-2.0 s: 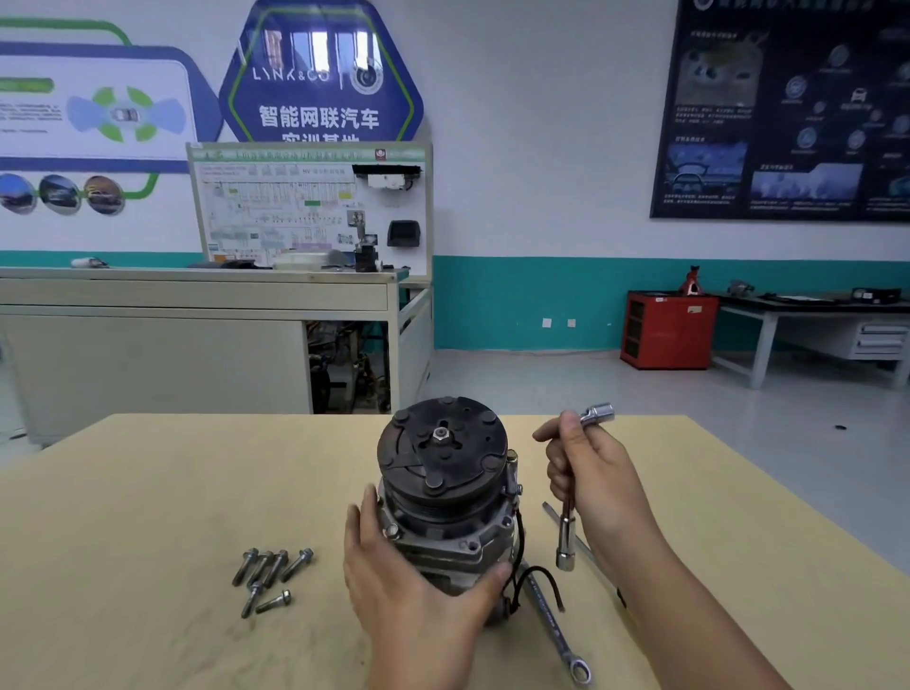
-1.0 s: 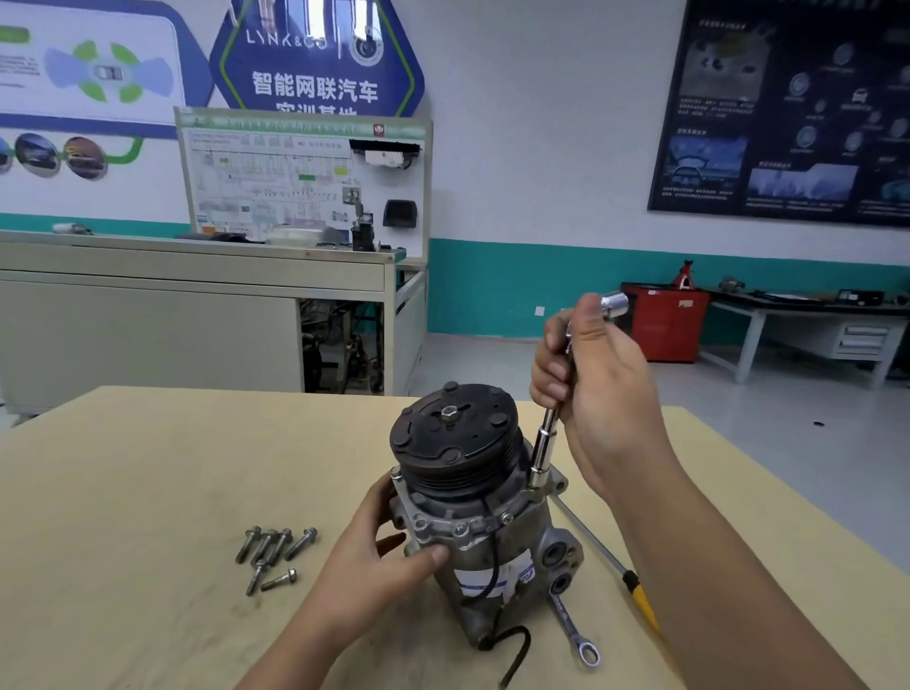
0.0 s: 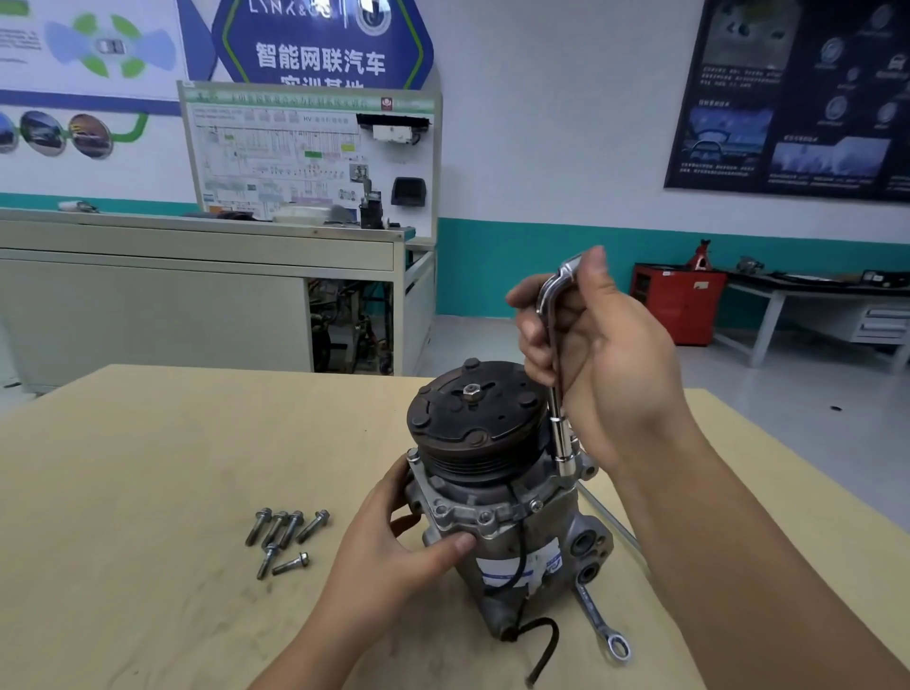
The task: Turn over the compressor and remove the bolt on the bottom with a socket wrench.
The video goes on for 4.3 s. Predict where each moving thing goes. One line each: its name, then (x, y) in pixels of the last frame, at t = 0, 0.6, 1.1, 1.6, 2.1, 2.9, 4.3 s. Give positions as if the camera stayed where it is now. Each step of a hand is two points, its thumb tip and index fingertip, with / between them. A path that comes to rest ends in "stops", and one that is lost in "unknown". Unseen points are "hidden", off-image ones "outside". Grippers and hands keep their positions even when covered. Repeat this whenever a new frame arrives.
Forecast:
chrome L-shaped socket wrench: (555, 367) (536, 371) (536, 374) (537, 373) (533, 377) (540, 374) (539, 373)
left hand: (476, 547)/(432, 448) (472, 545)/(427, 444) (476, 556)/(422, 439) (480, 380)/(495, 346) (547, 351)/(575, 338) (535, 349)/(556, 345) (536, 355)/(568, 351)
right hand: (588, 250)/(507, 309) (512, 272)/(494, 325) (492, 384)/(514, 360) (523, 385)/(503, 389) (529, 399)/(509, 383) (527, 392)/(524, 391) (534, 391)/(516, 385)

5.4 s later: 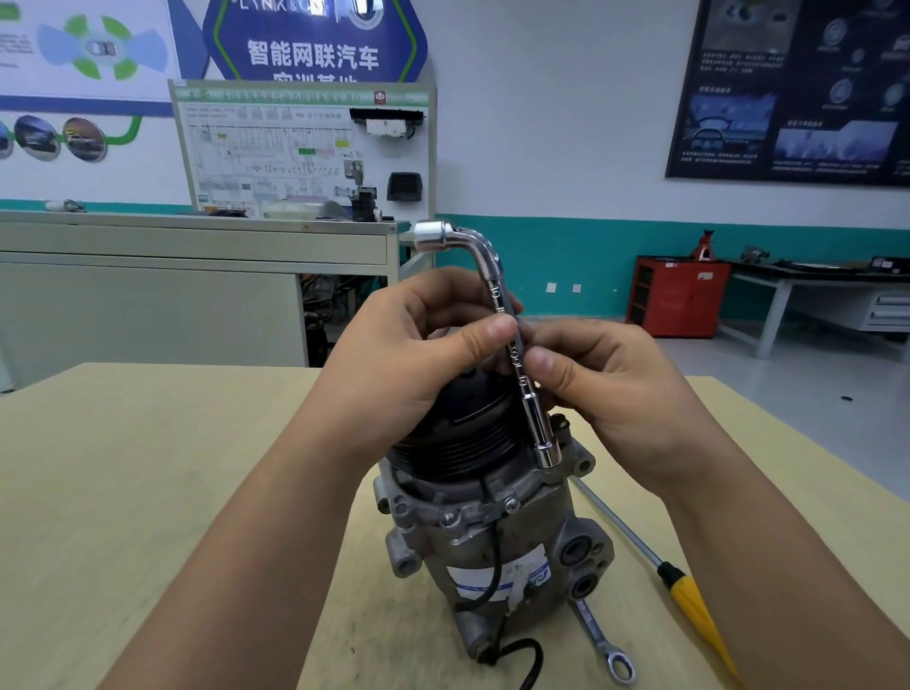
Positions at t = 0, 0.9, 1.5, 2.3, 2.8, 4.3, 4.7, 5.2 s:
left hand: (513, 329)/(532, 308) (505, 316)/(538, 307) (523, 323)/(525, 305) (527, 331)/(520, 319) (509, 328)/(544, 310) (532, 335)/(527, 306) (501, 321)/(535, 302) (522, 335)/(520, 314)
right hand: (520, 358)/(492, 354) (517, 361)/(488, 351) (509, 377)/(512, 372) (504, 383)/(509, 374) (512, 364)/(489, 356) (505, 376)/(504, 369) (515, 363)/(486, 340) (500, 396)/(492, 360)

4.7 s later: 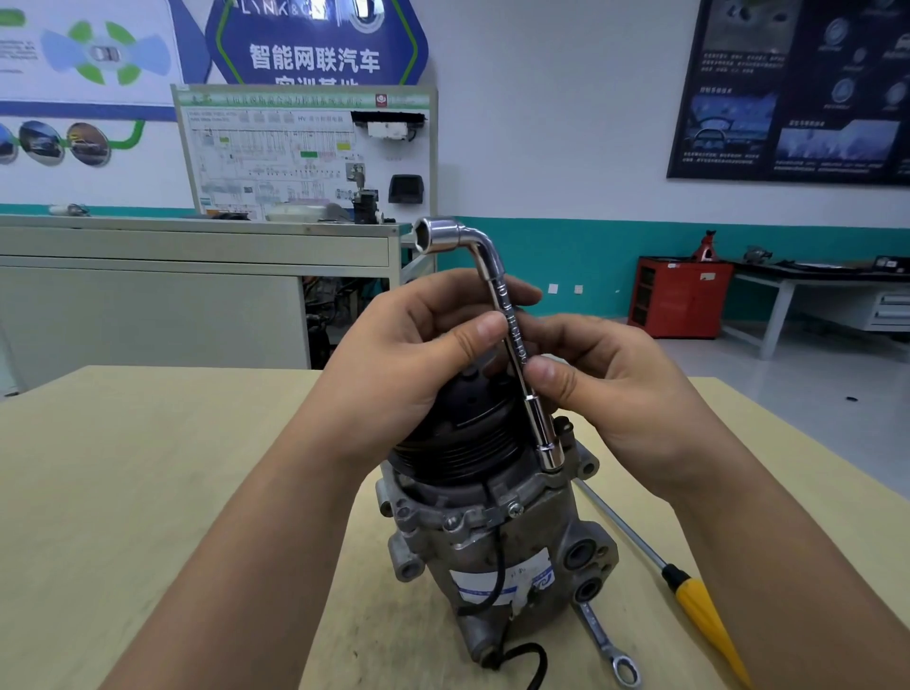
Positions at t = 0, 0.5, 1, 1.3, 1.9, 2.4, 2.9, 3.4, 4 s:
left hand: (503, 322)/(537, 303) (525, 336)/(523, 316) (509, 320)/(549, 296) (518, 330)/(528, 312) (515, 332)/(553, 298) (534, 344)/(529, 317) (514, 327)/(537, 304) (533, 336)/(523, 315) (512, 333)/(543, 312)
right hand: (518, 365)/(489, 342) (503, 398)/(494, 362) (516, 377)/(504, 367) (520, 366)/(514, 372) (517, 372)/(494, 350) (511, 385)/(511, 369) (520, 361)/(493, 352) (504, 396)/(506, 373) (519, 366)/(502, 358)

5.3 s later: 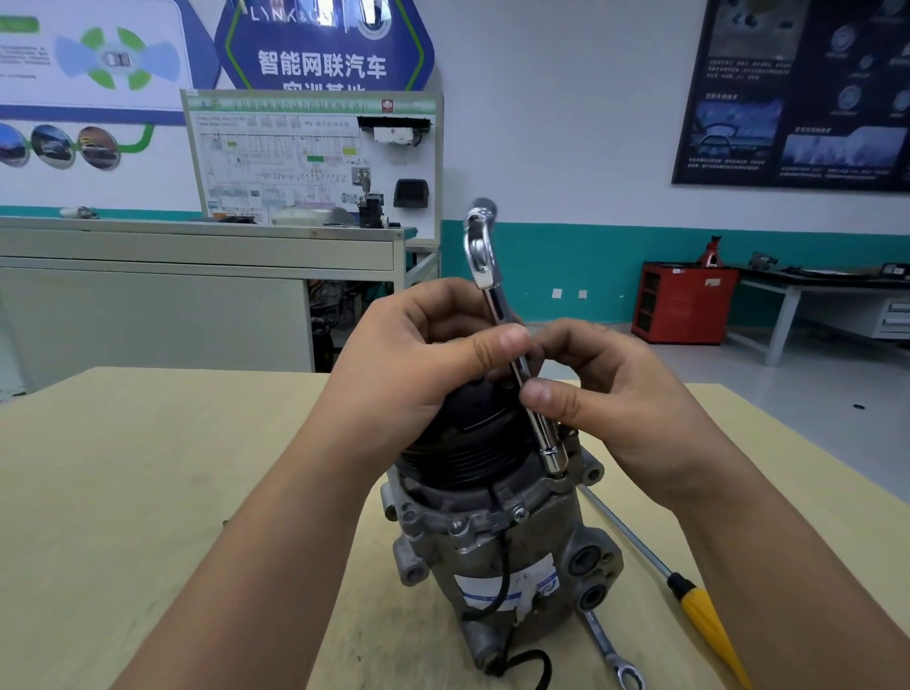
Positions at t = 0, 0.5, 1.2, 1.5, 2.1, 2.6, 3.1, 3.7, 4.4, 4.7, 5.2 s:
left hand: (538, 349)/(524, 327) (511, 333)/(556, 308) (522, 338)/(549, 313) (528, 345)/(537, 317) (510, 333)/(532, 318) (505, 327)/(533, 309) (513, 332)/(544, 310) (516, 344)/(524, 325) (516, 339)/(542, 313) (516, 341)/(525, 321) (508, 337)/(539, 313)

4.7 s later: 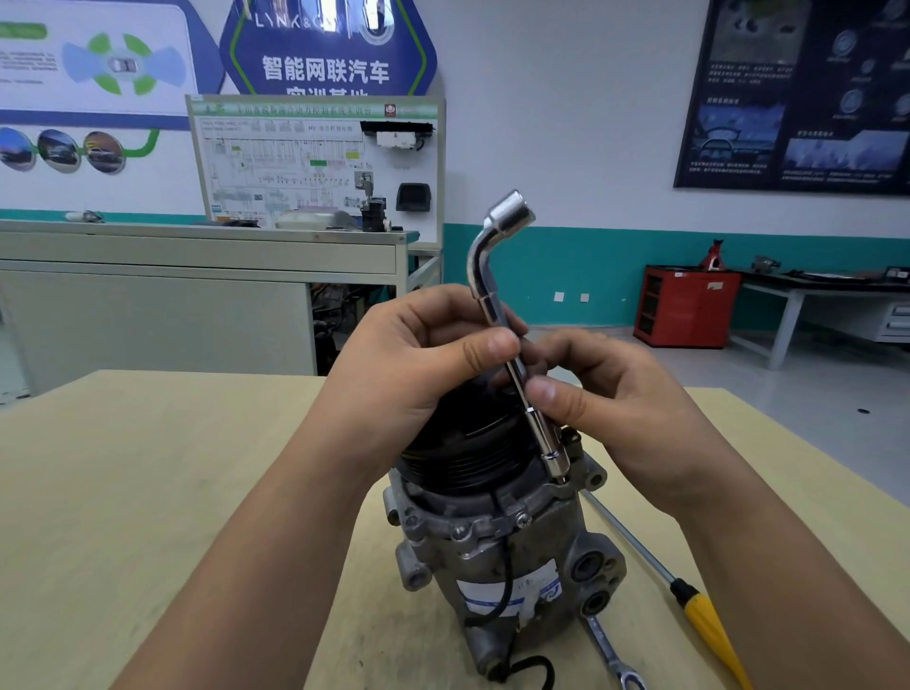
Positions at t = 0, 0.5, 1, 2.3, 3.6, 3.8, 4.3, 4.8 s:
left hand: (518, 347)/(527, 327) (510, 343)/(541, 320) (523, 353)/(514, 337) (507, 337)/(562, 299) (507, 331)/(528, 315) (514, 344)/(516, 331) (508, 329)/(543, 305) (522, 344)/(529, 327)
right hand: (519, 393)/(518, 390) (519, 399)/(505, 375) (509, 406)/(523, 401) (520, 386)/(492, 359) (520, 385)/(518, 387) (514, 415)/(523, 392) (521, 384)/(516, 383) (517, 427)/(524, 396)

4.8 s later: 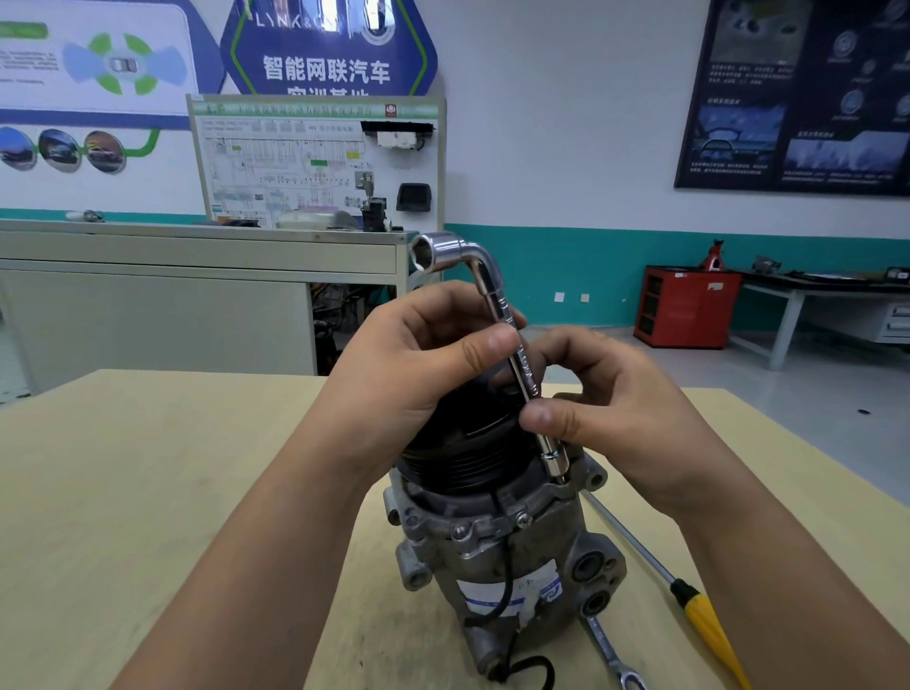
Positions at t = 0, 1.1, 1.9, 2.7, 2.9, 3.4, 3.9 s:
chrome L-shaped socket wrench: (519, 363) (514, 361) (509, 362) (524, 326) (594, 261) (641, 242) (619, 257)
left hand: (523, 344)/(530, 327) (515, 342)/(525, 330) (524, 349)/(520, 335) (532, 344)/(548, 310) (552, 391)/(545, 337) (587, 501)/(581, 464) (573, 490)/(567, 467)
right hand: (518, 427)/(524, 395) (527, 385)/(537, 404) (501, 400)/(508, 396) (527, 356)/(491, 356) (591, 315)/(561, 337) (640, 290)/(603, 298) (623, 299)/(587, 308)

